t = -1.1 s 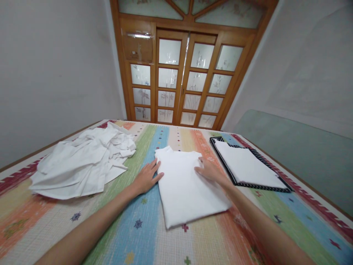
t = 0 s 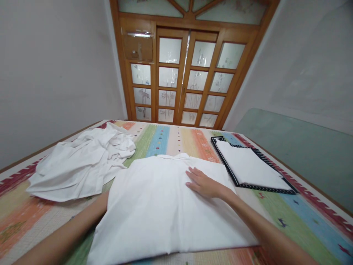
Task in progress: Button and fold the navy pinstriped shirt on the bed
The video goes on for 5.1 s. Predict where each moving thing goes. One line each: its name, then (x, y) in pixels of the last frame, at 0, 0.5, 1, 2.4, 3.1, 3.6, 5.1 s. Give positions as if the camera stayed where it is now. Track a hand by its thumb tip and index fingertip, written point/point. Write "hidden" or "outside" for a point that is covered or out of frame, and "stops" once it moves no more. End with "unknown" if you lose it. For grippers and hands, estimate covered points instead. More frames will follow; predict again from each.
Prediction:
white button-up shirt: (174, 206) (171, 206) (173, 209) (176, 186) (173, 178) (176, 178) (176, 177)
right hand: (186, 185)/(184, 173) (187, 165)/(188, 155) (189, 182)/(189, 172) (196, 232)/(197, 219) (206, 175)/(211, 172) (174, 209)/(175, 205) (176, 204)/(174, 207)

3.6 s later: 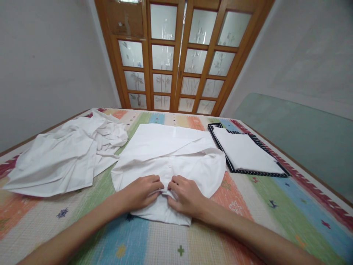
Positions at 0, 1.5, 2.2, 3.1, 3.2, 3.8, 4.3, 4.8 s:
white button-up shirt: (170, 166) (170, 166) (170, 167) (169, 171) (169, 172) (168, 173) (169, 171) (169, 170)
left hand: (158, 193)/(163, 194) (166, 186)/(164, 192) (167, 188)/(165, 195) (153, 182)/(149, 189) (144, 181)/(139, 188) (144, 181)/(143, 184) (167, 176)/(166, 178) (168, 172)/(166, 177)
right hand: (168, 197)/(169, 193) (170, 192)/(168, 195) (168, 196)/(165, 197) (173, 209)/(178, 213) (175, 206)/(186, 211) (173, 175)/(173, 176) (173, 173)/(169, 173) (172, 173)/(168, 176)

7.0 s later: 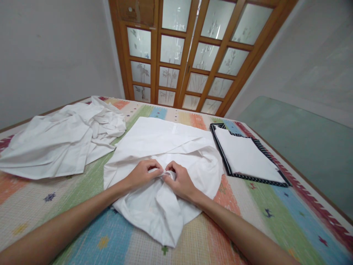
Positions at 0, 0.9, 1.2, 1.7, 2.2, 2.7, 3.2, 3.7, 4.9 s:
white button-up shirt: (164, 168) (164, 167) (164, 167) (163, 168) (164, 170) (164, 170) (163, 173) (160, 184) (154, 184)
left hand: (163, 171)/(163, 174) (165, 168)/(162, 172) (165, 169)/(162, 171) (164, 170)/(161, 174) (165, 173)/(164, 177) (164, 182)/(165, 180) (153, 170)/(158, 170) unknown
right hand: (166, 174)/(166, 173) (167, 171)/(164, 172) (166, 171)/(163, 173) (168, 171)/(163, 175) (171, 174)/(168, 179) (171, 175)/(167, 180) (172, 183)/(167, 190) (185, 179)/(185, 186) (219, 151)/(213, 143)

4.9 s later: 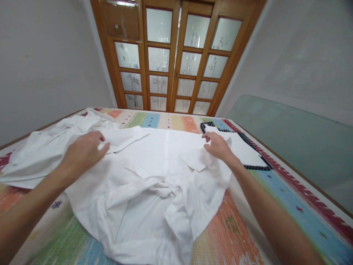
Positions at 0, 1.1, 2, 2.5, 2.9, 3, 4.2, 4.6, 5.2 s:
white button-up shirt: (154, 180) (154, 182) (151, 179) (151, 180) (151, 181) (151, 181) (148, 189) (148, 184) (148, 181)
left hand: (110, 144)/(104, 143) (162, 162)/(162, 164) (161, 161)/(158, 164) (160, 162)/(156, 166) (159, 162)/(156, 165) (159, 163)/(155, 165) (153, 183)/(147, 180) (164, 166)/(155, 170) unknown
right hand: (209, 146)/(203, 139) (165, 162)/(164, 164) (160, 166)/(161, 166) (163, 166)/(160, 169) (163, 167)/(163, 171) (163, 167)/(163, 171) (166, 162)/(163, 161) (165, 163)/(165, 164) (163, 162)/(164, 164)

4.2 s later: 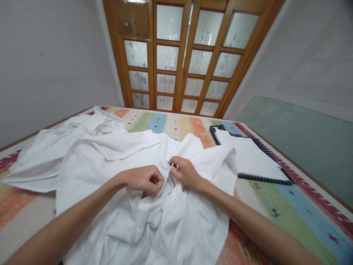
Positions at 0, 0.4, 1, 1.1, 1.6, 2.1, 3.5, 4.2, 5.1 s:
white button-up shirt: (153, 200) (153, 193) (153, 190) (153, 190) (154, 190) (154, 191) stops
left hand: (159, 195)/(153, 191) (171, 174)/(160, 177) unknown
right hand: (173, 169)/(170, 168) (171, 170)/(172, 171) (170, 169)/(170, 171) (169, 169)/(169, 171) (168, 169)/(168, 170) (168, 171)/(168, 175) (166, 170)/(170, 171) (164, 172)/(171, 177) (170, 171)/(172, 176)

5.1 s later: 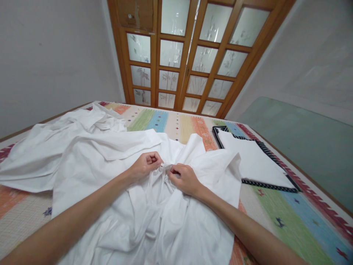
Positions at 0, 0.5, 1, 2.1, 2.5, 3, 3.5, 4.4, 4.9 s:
left hand: (163, 162)/(158, 165) (151, 176)/(148, 175) (167, 163)/(167, 161) (172, 156)/(171, 159) (172, 157)/(170, 161) (169, 160)/(168, 163) (169, 162)/(170, 166) (171, 162)/(170, 167) (175, 165)/(173, 163)
right hand: (170, 173)/(171, 178) (171, 168)/(175, 163) (171, 161)/(168, 159) (173, 158)/(170, 158) (173, 159)/(172, 160) (170, 164)/(172, 163) (171, 168)/(174, 167) (173, 167)/(176, 166) (175, 160)/(176, 163)

